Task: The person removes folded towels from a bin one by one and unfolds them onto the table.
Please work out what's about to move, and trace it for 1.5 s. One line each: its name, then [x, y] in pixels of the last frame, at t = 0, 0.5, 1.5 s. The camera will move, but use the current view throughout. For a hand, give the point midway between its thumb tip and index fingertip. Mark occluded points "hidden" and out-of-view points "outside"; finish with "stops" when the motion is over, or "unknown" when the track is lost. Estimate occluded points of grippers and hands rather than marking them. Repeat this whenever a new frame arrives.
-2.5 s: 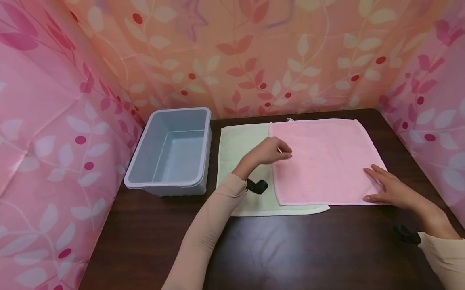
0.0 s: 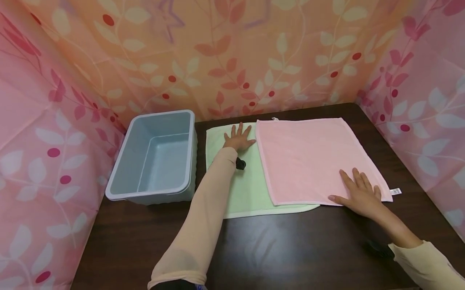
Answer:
pink towel: [316, 161] [325, 170] [332, 174]
right hand: [336, 183] [345, 195] unknown

